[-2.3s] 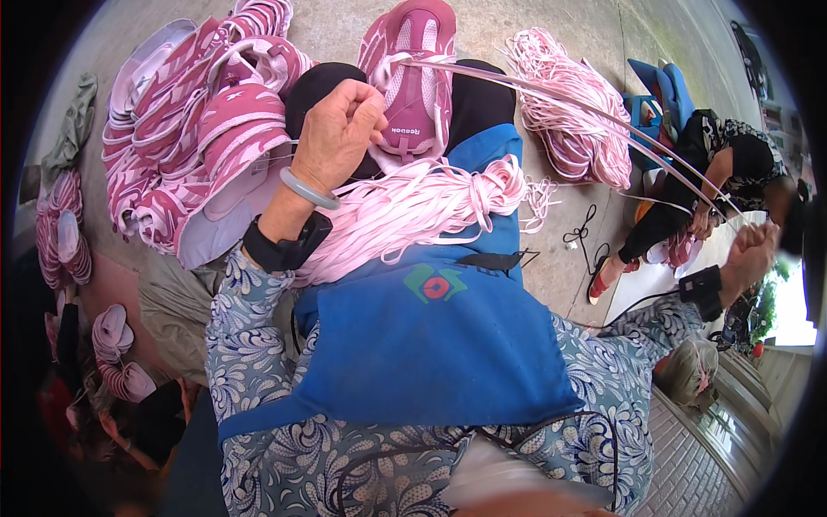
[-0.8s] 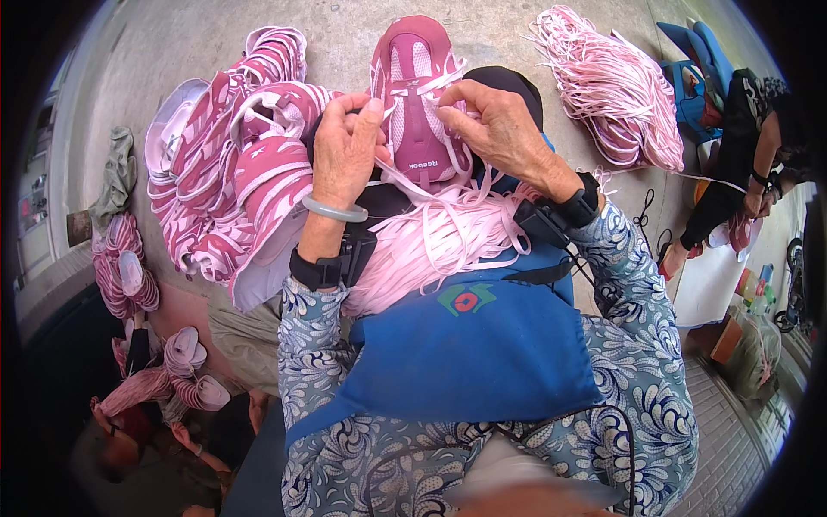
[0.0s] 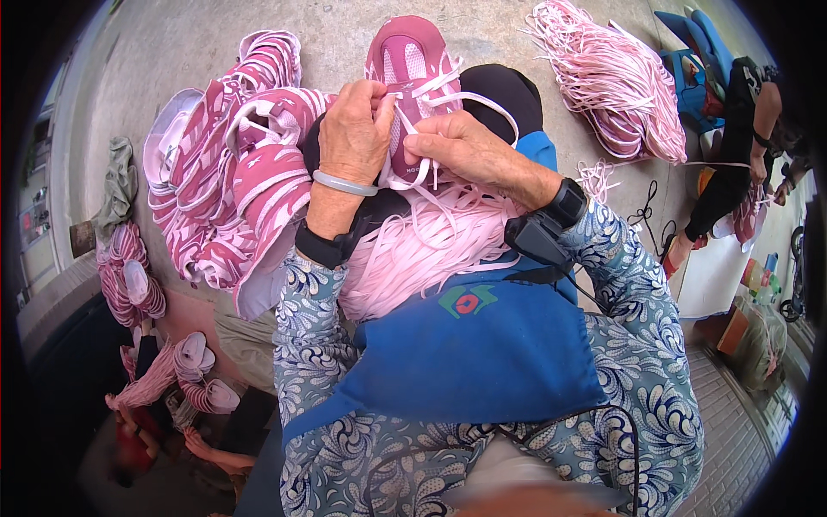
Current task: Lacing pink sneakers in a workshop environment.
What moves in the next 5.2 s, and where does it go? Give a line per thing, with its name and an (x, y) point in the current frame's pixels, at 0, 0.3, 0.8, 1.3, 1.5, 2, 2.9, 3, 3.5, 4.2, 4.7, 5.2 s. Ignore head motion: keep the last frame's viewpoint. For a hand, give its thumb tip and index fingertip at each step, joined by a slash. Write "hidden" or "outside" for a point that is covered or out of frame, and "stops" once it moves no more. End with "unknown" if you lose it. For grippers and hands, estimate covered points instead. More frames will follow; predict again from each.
pink sneaker upper: (408, 98) (411, 100) (412, 97) (412, 98) (412, 98) (412, 98) (408, 102) (403, 104) (403, 104) (400, 121) stops
light pink shoelace: (413, 114) (415, 113) (400, 116) (397, 127) (401, 174) (398, 154) (412, 139) (410, 136) (412, 129) (413, 147) (374, 101) (401, 182)
left hand: (391, 95)/(383, 90) (383, 84)/(380, 81) (389, 115)/(409, 124) (378, 129)/(399, 134) (399, 137)/(410, 138) (403, 161)/(412, 175) (427, 178)/(430, 206) (418, 160)/(431, 189) (394, 158)/(418, 190) (413, 187)/(406, 243) (176, 138)/(186, 177) (384, 251)/(388, 307)
right hand: (412, 138)/(415, 162) (415, 138)/(422, 165) (400, 175)/(404, 172) (424, 166)/(438, 165) (383, 357)/(407, 333) (441, 155)/(445, 150) (433, 85)/(433, 76) (430, 83)/(431, 73) (446, 85)/(438, 76) (471, 108)/(472, 98) (639, 68)/(626, 66) (513, 193)/(497, 188)

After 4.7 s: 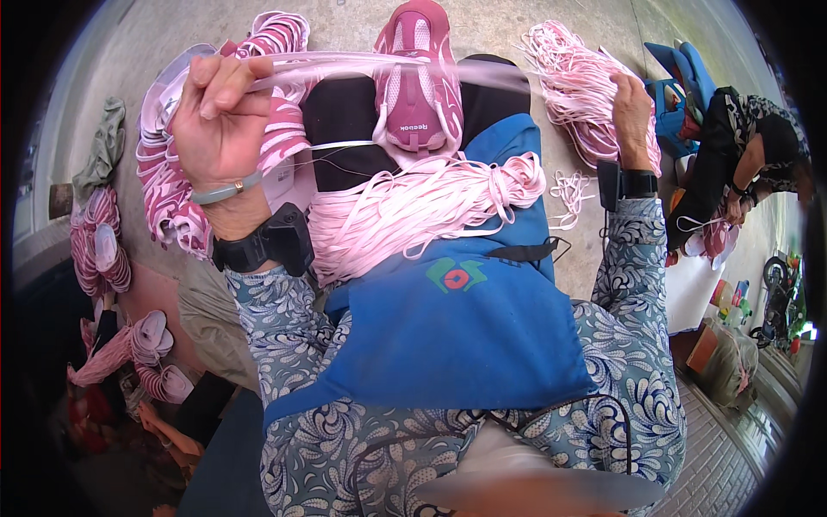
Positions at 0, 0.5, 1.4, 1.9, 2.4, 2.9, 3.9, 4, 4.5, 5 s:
pink sneaker upper: (417, 78) (417, 78) (417, 78) (417, 78) (417, 78) (417, 78) (417, 78) (417, 78) (417, 78) (433, 83)
light pink shoelace: (403, 62) (421, 121) (416, 73) (420, 70) (426, 72) (429, 76) stops
left hand: (227, 39)/(228, 69) (411, 149)/(394, 224) (106, 278)/(111, 285) (74, 340)/(74, 329) (373, 97)/(383, 101) (385, 93)/(383, 92) (390, 78)/(386, 85) (389, 75)/(385, 83) (396, 72)/(389, 77) (396, 70)/(386, 74)
right hand: (630, 85)/(619, 84) (513, 158)/(496, 158) (544, 84)/(543, 88) (583, 60)/(583, 64) (463, 159)/(461, 147) (490, 146)/(491, 140) (495, 72)/(495, 66) (501, 71)/(502, 67) (493, 143)/(489, 132) (497, 142)/(493, 135)

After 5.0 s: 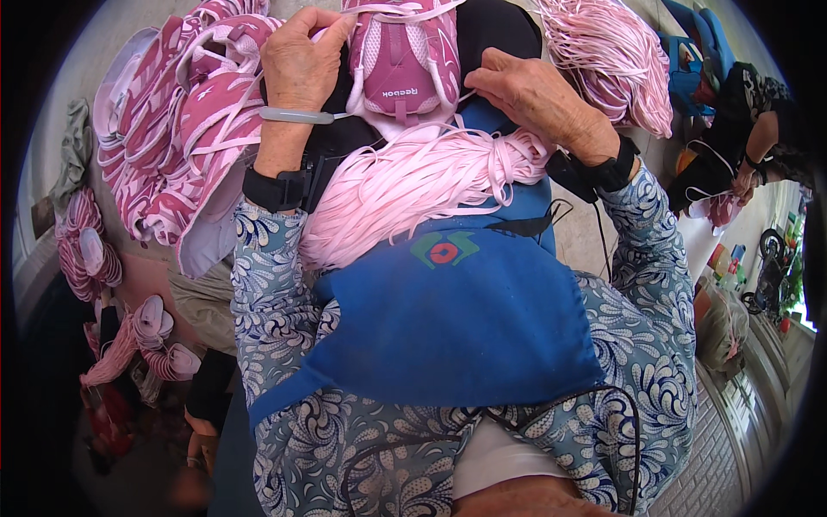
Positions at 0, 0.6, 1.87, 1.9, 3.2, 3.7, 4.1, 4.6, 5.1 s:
pink sneaker upper: (402, 39) (399, 37) (413, 26) (411, 27) (413, 30) (415, 23) (413, 19) (403, 19) (403, 19)
light pink shoelace: (403, 16) (393, 16) (387, 11) (385, 12) (406, 7) (410, 9) (406, 6) (616, 86) (433, 81)
left hand: (353, 19)/(343, 25) (350, 46)/(347, 21) (417, 43)/(414, 33) (419, 43)/(414, 34) (421, 28)/(422, 21) (441, 26)/(431, 17) (444, 63)/(437, 67) (435, 16)/(483, 55) (475, 133)/(468, 165)
right hand: (488, 93)/(483, 85) (493, 78)/(482, 66) (438, 12)/(440, 1) (438, 13)/(439, 2) (441, 31)/(451, 16) (461, 28)/(446, 12) (458, 60)/(442, 16) unknown

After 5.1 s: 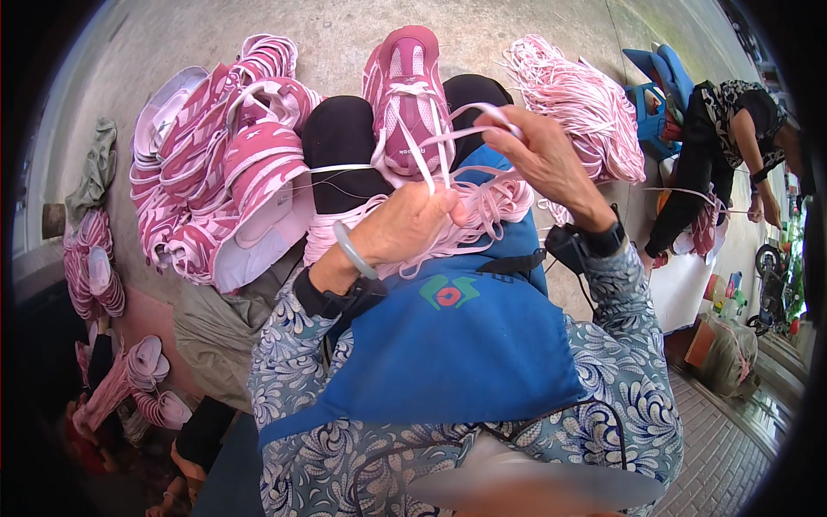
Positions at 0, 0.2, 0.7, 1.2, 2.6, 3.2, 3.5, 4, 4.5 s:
light pink shoelace: (429, 149) (430, 147) (425, 162) (407, 158) (415, 117) (410, 122) (408, 130) (385, 138) (390, 162)
left hand: (461, 189)/(457, 219) (476, 215)/(470, 233) (459, 217)/(457, 245) (397, 202)/(404, 244) (393, 99)/(383, 100) (380, 102)/(382, 108) (380, 103)/(379, 107) (371, 106)/(376, 111) (393, 127)/(408, 146)
right hand: (495, 132)/(488, 123) (452, 109)/(456, 97) (429, 110)/(434, 101) (445, 108)/(447, 101) (431, 140)/(421, 158) (430, 146)/(418, 166) (428, 165)/(429, 181) (365, 213)/(368, 209) (426, 248)/(429, 233)

